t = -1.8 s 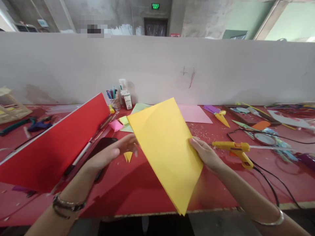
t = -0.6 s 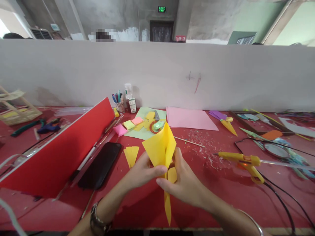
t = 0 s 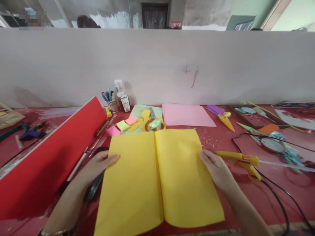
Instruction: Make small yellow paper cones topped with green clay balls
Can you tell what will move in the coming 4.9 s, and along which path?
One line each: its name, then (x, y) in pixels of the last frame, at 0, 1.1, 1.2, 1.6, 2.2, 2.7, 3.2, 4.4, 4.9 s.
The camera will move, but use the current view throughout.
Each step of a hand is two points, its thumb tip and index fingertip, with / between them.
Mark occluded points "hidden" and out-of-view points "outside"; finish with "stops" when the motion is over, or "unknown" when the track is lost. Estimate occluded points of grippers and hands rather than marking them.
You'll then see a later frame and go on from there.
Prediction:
yellow paper sheet: (159, 178) (163, 185) (163, 186) (163, 186) (163, 187) (163, 187) (160, 186) (140, 187) (139, 182)
yellow paper half sheet: hidden hidden hidden hidden hidden hidden hidden (196, 150) (177, 117)
left hand: (121, 155)/(121, 159) (154, 156)/(157, 148) (153, 156)/(157, 148) (155, 161)/(158, 151) (161, 171)/(159, 156) (159, 189)/(159, 170) (160, 189)/(159, 169) outside/(155, 200) (123, 224)/(147, 201)
right hand: (196, 155)/(198, 163) (192, 172)/(197, 187) (193, 173)/(197, 187) (199, 177)/(201, 188) (206, 193)/(203, 191) (210, 197)/(207, 195) (211, 207)/(206, 208) (235, 170)/(226, 176) (184, 123)/(183, 119)

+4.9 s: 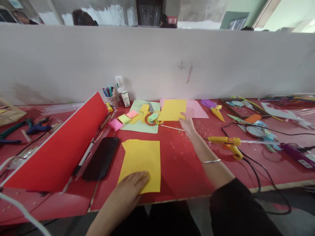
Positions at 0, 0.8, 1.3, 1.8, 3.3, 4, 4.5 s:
yellow paper sheet: (142, 164) (160, 138) (164, 140) stops
left hand: (130, 193)/(149, 177) (160, 138)/(158, 149) (158, 139)/(156, 133) (165, 148)/(164, 155) (165, 148)/(159, 158) (164, 149)/(160, 154) (163, 147)/(160, 155)
right hand: (179, 114)/(179, 111) (165, 148)/(159, 132) (164, 139)/(163, 135) (161, 143)/(163, 138) (166, 136)/(164, 139) (170, 135)/(166, 136) (170, 134)/(165, 138)

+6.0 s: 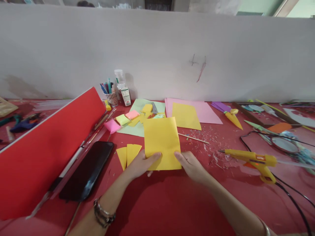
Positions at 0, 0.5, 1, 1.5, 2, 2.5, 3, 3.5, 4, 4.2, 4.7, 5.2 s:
yellow paper sheet: (162, 144) (160, 141) (158, 143) (157, 199) (167, 200) (179, 207) (172, 216) (160, 211) (162, 211) (158, 221) (166, 214) (170, 207)
left hand: (161, 154)/(157, 165) (160, 151)/(155, 163) (162, 173)/(154, 190) (162, 164)/(161, 170) (144, 166)/(143, 175) (162, 183)/(147, 203) (164, 183)/(150, 199) (149, 188)/(128, 203) (163, 183)/(157, 192) (163, 186)/(157, 194) (133, 169)/(136, 175) (167, 182)/(152, 198)
right hand: (174, 151)/(174, 169) (173, 151)/(179, 171) (175, 147)/(175, 156) (165, 173)/(178, 183) (179, 173)/(196, 185) (186, 174)/(203, 188) (175, 179)/(173, 187) (202, 164)/(197, 168) (167, 186)/(170, 193) (168, 191)/(178, 205) (185, 184)/(199, 197) (170, 182)/(171, 189)

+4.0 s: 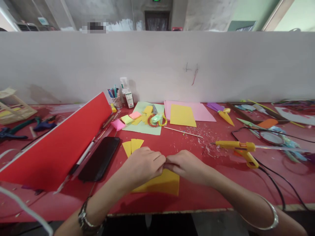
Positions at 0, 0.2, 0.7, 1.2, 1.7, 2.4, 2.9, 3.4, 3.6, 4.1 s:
yellow paper sheet: (160, 182) (157, 185) (162, 182) (166, 177) (169, 178) (163, 162) (162, 172) (171, 170) (167, 172) (170, 177)
left hand: (160, 160)/(156, 168) (160, 160)/(156, 168) (137, 148)/(140, 156) (163, 159)/(152, 173) (158, 154)/(147, 165) (151, 150)/(154, 149) (157, 153)/(153, 161) (144, 147)/(147, 146) (155, 157)/(150, 153) (162, 160)/(154, 171)
right hand: (164, 165)/(167, 172) (164, 166)/(172, 177) (177, 161)/(189, 170) (166, 160)/(167, 166) (181, 160)/(184, 165) (174, 159)/(176, 167) (169, 159)/(178, 170) (180, 154)/(190, 163) (178, 156)/(189, 164) (170, 159)/(170, 165)

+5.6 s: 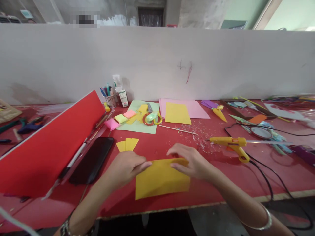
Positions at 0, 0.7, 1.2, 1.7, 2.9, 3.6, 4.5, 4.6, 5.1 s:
yellow paper sheet: (162, 177) (159, 155) (161, 156) (162, 166) (163, 169) (163, 169) (186, 174) (188, 174) (188, 162)
left hand: (150, 160)/(134, 173) (157, 156)/(153, 162) (169, 172)/(150, 165) (156, 160)/(155, 166) (155, 154)/(156, 146) (155, 155)/(157, 145) (155, 155)/(157, 146) (155, 155)/(157, 146) (156, 187)/(158, 161)
right hand: (175, 157)/(171, 157) (156, 169)/(162, 156) (151, 182)/(155, 161) (160, 163)/(164, 163) (179, 155)/(177, 141) (181, 162)/(180, 149) (199, 173)/(192, 175) (201, 174)/(194, 176) (202, 167)/(196, 170)

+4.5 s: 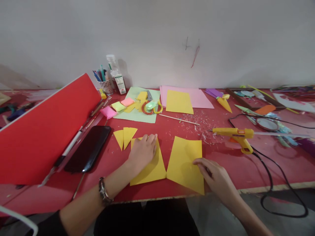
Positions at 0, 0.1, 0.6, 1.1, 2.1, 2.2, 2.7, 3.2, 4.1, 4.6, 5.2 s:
yellow paper sheet: (186, 164) (187, 164) (188, 153) (187, 151) (177, 153) (176, 153) (176, 153) (176, 153) (176, 153) (173, 154) (167, 159)
yellow paper quarter sheet: (149, 163) (149, 162) (148, 158) (150, 159) (129, 112) stops
yellow paper wedge: (119, 138) (119, 138) (119, 138) (119, 138) hidden hidden (110, 138) (117, 124) (113, 137) stops
stack of yellow paper wedges: (129, 134) (129, 134) (129, 134) (129, 134) (129, 134) (129, 136) (128, 132) (123, 132) (131, 138) (132, 140) (134, 145)
left hand: (154, 145)/(156, 136) (154, 145)/(156, 135) (154, 177)/(157, 151) (142, 175)/(154, 173) (135, 138)/(126, 121) (132, 137)/(125, 123) (130, 136)/(130, 119) (124, 121)/(129, 124) (144, 147)/(137, 137) (146, 150)/(138, 137) (149, 156)/(143, 139)
right hand: (199, 164)/(191, 165) (202, 165)/(194, 167) (203, 158)/(197, 161) (203, 157)/(192, 153) (185, 165)/(179, 169) (184, 165)/(179, 169) (184, 165)/(179, 169) (185, 164)/(178, 167) (185, 165)/(178, 168) (184, 170)/(174, 166) (148, 149)/(138, 148)

